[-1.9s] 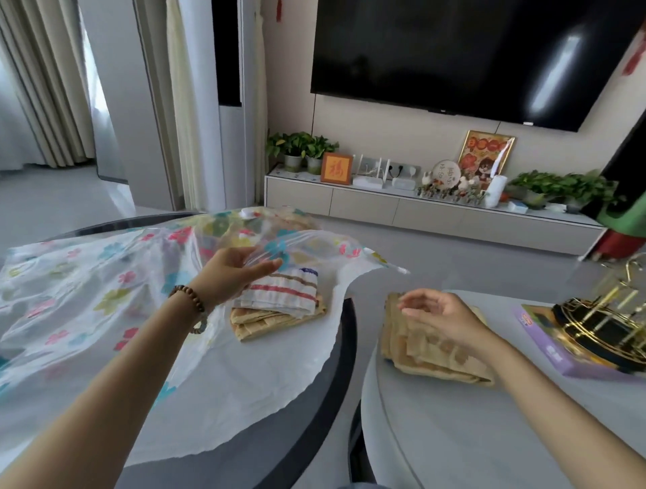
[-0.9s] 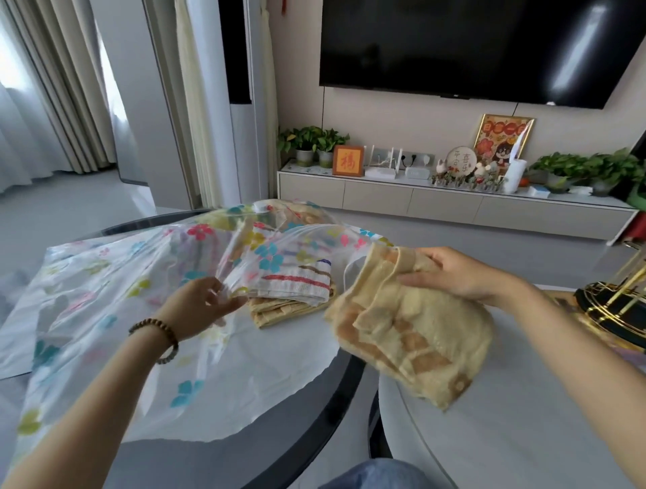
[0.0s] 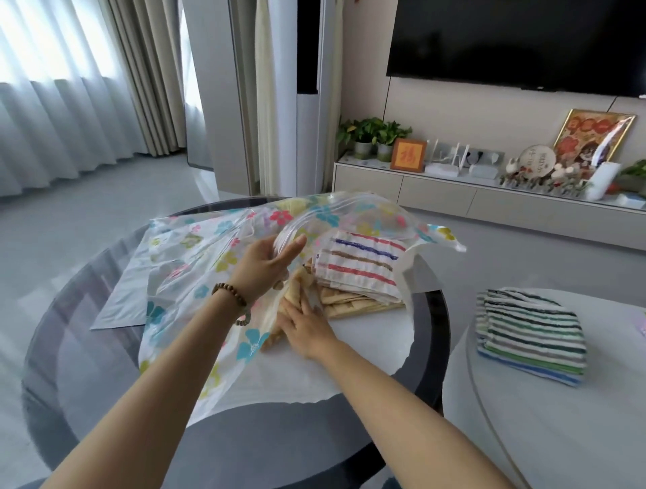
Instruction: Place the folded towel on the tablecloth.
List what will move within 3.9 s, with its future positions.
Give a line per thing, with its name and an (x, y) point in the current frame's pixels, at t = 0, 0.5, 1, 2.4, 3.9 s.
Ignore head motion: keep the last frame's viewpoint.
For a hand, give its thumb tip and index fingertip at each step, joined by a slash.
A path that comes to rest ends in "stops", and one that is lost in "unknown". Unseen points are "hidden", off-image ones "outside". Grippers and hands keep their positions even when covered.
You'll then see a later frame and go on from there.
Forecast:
clear floral plastic bag (tablecloth): (273, 292) (285, 290) (313, 289) (277, 281) (290, 291)
tan patterned folded towel: (278, 308) (282, 323) stops
green and black striped towel: (531, 335) (531, 335) (529, 332) (302, 282) (324, 295)
blue striped folded towel: hidden hidden hidden (519, 335) (539, 285)
left hand: (303, 238)/(288, 259) (351, 260)/(340, 275) (359, 266)/(342, 285) (303, 218)/(315, 231) (362, 265)/(346, 285)
right hand: (278, 313)/(281, 296) (449, 332)/(437, 331) (523, 323)/(546, 324) (316, 280)/(339, 255) (549, 265)/(536, 264)

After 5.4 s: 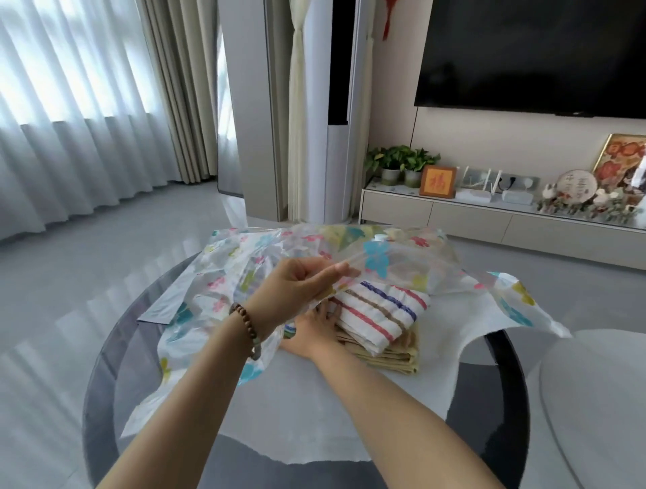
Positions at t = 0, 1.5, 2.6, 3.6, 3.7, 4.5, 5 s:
clear floral plastic bag (tablecloth): (313, 313) (345, 340) (308, 335) (350, 337) (354, 336) (358, 334) (360, 332)
blue striped folded towel: (278, 321) (272, 295) stops
left hand: (342, 263)/(358, 271) (334, 400)/(309, 359) (469, 389)/(479, 410) (519, 406)/(530, 434) (535, 405)/(542, 441) (543, 405)/(556, 436) (533, 404)/(541, 428)
right hand: (265, 335)/(289, 295) (416, 412)/(410, 378) (535, 377)/(533, 380) (533, 388)/(522, 400) (529, 386)/(513, 394) (536, 391)/(521, 411) (538, 391)/(521, 398)

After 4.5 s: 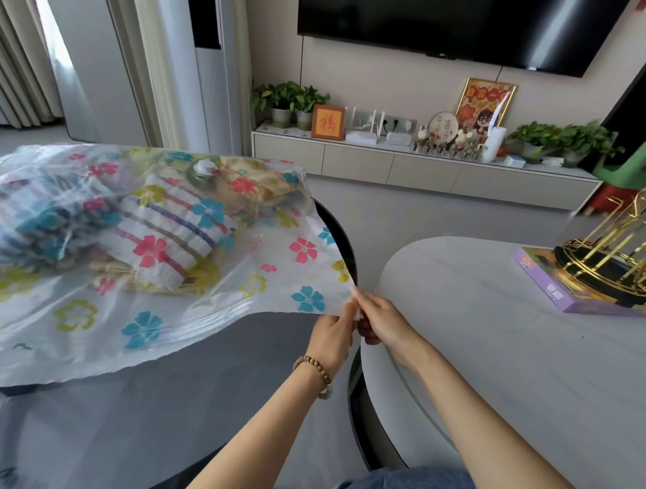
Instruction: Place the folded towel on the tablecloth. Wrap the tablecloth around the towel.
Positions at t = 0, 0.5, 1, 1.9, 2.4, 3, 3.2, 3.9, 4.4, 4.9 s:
clear floral plastic bag (tablecloth): (151, 252) (158, 251) (159, 252) (115, 260) (122, 264) (110, 264) (115, 262) (94, 262) (59, 269) (22, 272)
left hand: (353, 295)/(359, 318) (347, 297)/(349, 315) (342, 291)/(338, 316) (294, 287)/(293, 325) (260, 301)/(258, 340) (227, 307)/(224, 343) (195, 307)/(185, 344) (89, 326)/(62, 376) outside outside
right hand: (353, 286)/(339, 305) (356, 286)/(340, 295) (363, 288)/(360, 302) (295, 282)/(296, 280) (271, 292)/(276, 289) (233, 301)/(238, 299) (251, 294)/(257, 284) (188, 306)/(196, 324) (83, 331)/(88, 351) outside

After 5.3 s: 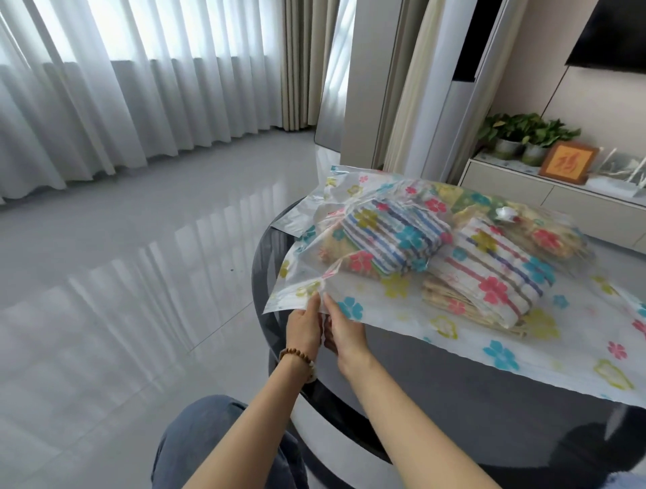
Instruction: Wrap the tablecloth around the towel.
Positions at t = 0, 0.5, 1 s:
left hand: (316, 294)/(322, 324) (268, 287)/(269, 305) (287, 269)/(263, 263)
right hand: (322, 296)/(318, 304) (326, 296)/(338, 316) (322, 287)/(315, 308)

